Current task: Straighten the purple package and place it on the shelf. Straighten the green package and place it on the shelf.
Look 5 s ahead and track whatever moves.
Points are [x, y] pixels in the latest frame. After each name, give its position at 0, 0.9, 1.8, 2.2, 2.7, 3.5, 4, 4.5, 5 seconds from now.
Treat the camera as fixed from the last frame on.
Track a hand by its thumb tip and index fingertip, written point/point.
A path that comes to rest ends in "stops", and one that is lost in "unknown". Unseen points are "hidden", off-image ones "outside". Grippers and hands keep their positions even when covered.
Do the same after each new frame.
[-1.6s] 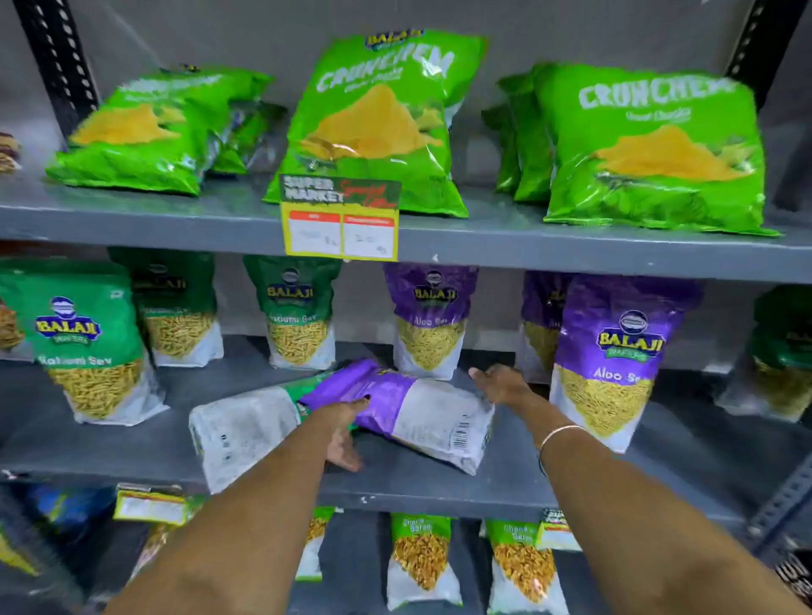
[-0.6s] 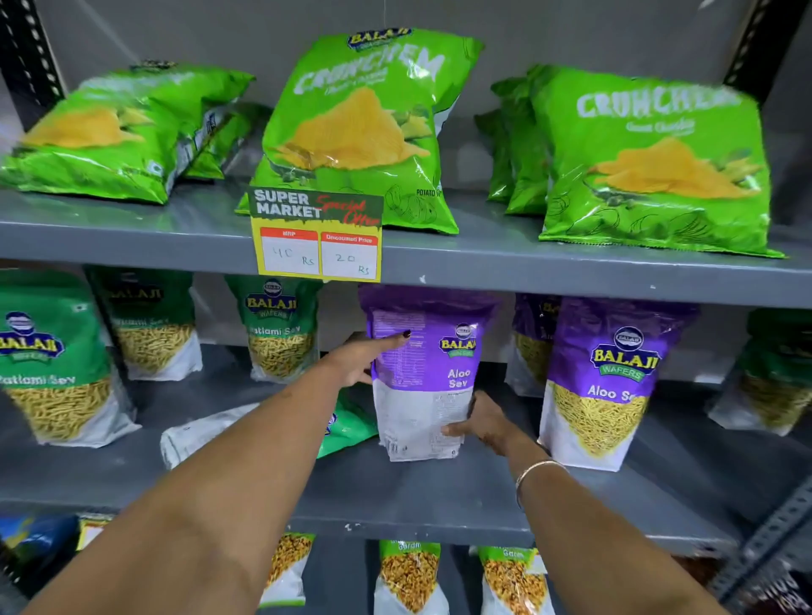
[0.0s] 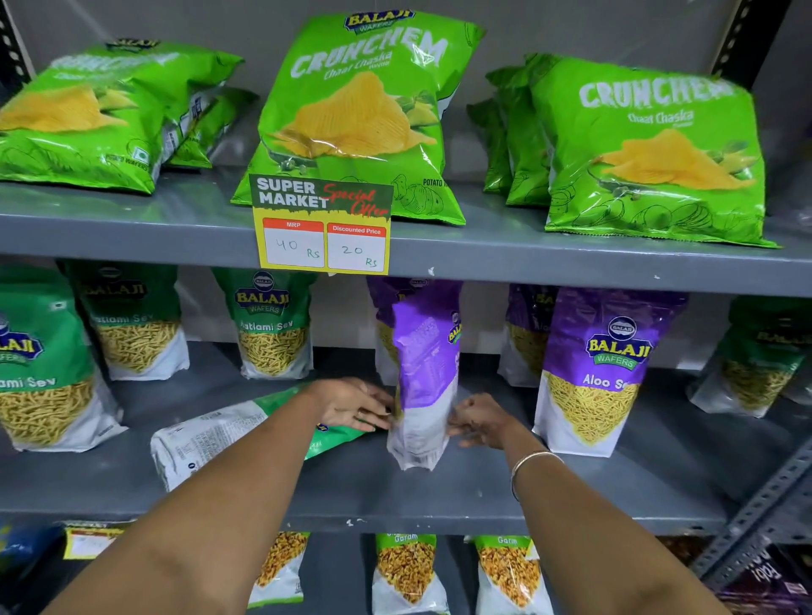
green Balaji Ratlami Sev pouch: [247, 434] [247, 434] [212, 454] [155, 449] [142, 375] [180, 368] [209, 370] [237, 363] [235, 360]
left hand: [381, 418]/[393, 408] [404, 409]/[383, 381] [221, 415]/[234, 403] [192, 434]/[177, 439] [184, 438]/[167, 416] [168, 429]/[194, 418] [212, 440]/[231, 381] [223, 411]/[221, 381] [227, 420]/[211, 399]
right hand: [451, 423]/[452, 418] [460, 419]/[457, 392] [348, 451]/[355, 477] [309, 413]/[301, 420] [261, 337]/[269, 329] [251, 412]/[252, 425] [223, 432]/[270, 398] [277, 420]/[292, 395] [265, 420]/[270, 398]

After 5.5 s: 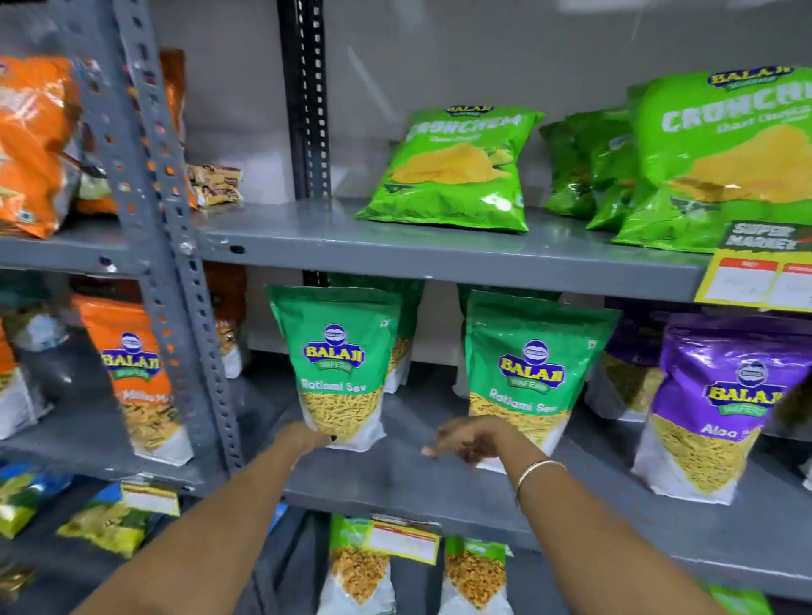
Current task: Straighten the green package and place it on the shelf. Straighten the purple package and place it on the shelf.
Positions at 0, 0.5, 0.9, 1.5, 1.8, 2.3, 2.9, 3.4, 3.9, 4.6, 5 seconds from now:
purple Balaji Aloo Sev pouch: [717, 410] [717, 410] [717, 410] [717, 410] [717, 410] [717, 410] [717, 410] [717, 410] [717, 410] [739, 426] [769, 446]
green Balaji Ratlami Sev pouch: [528, 378] [528, 378] [528, 378] [528, 378] [528, 378] [526, 381] [531, 415] [532, 417] [508, 417] stops
green Balaji Ratlami Sev pouch: [337, 365] [342, 370] [340, 395] [344, 398] [328, 400] stops
left hand: [332, 434]/[309, 426] [323, 436]/[313, 412] [317, 461]/[304, 434] [306, 495]/[293, 484] [392, 509]/[385, 517] [489, 458]/[475, 437] [501, 491]/[470, 465] [504, 499]/[470, 468] [658, 517]/[618, 514] [712, 510]/[655, 470] [735, 531]/[672, 488]
right hand: [417, 451]/[429, 449] [341, 428]/[369, 400] [339, 458]/[370, 423] [351, 461]/[401, 429] [485, 480]/[500, 470] [535, 464]/[539, 435] [546, 501]/[552, 469] [549, 505]/[555, 473] [704, 498]/[729, 494] [744, 514]/[737, 474] [766, 542]/[753, 495]

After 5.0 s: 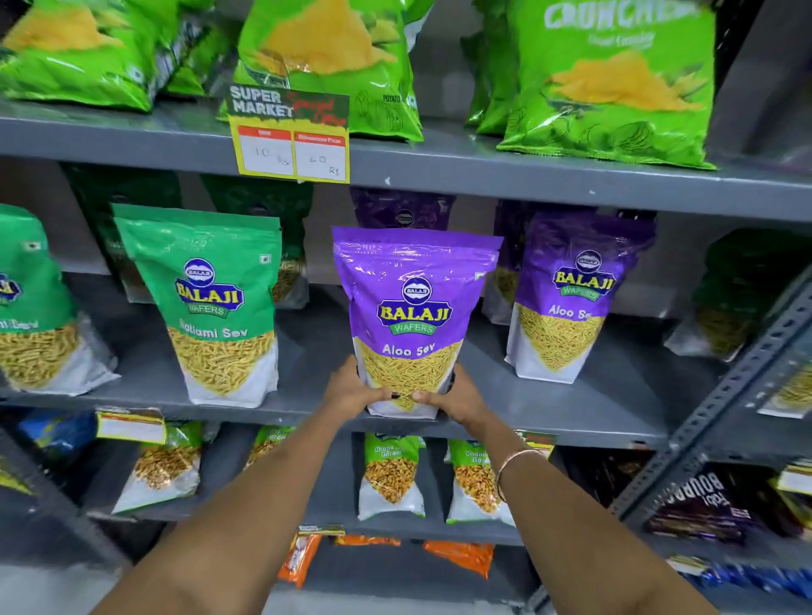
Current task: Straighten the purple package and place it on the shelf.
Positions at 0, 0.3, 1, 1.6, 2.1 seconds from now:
purple Balaji Aloo Sev pouch: [571, 297] [571, 297] [571, 297] [576, 321] [591, 336]
left hand: [393, 391]/[369, 365] [397, 394]/[369, 364] [539, 370]/[505, 326] [546, 387]/[532, 372] [560, 401]/[533, 388]
right hand: [412, 397]/[433, 366] [412, 398]/[435, 369] [571, 367]/[605, 353] [584, 390]/[590, 373] [601, 406]/[608, 388]

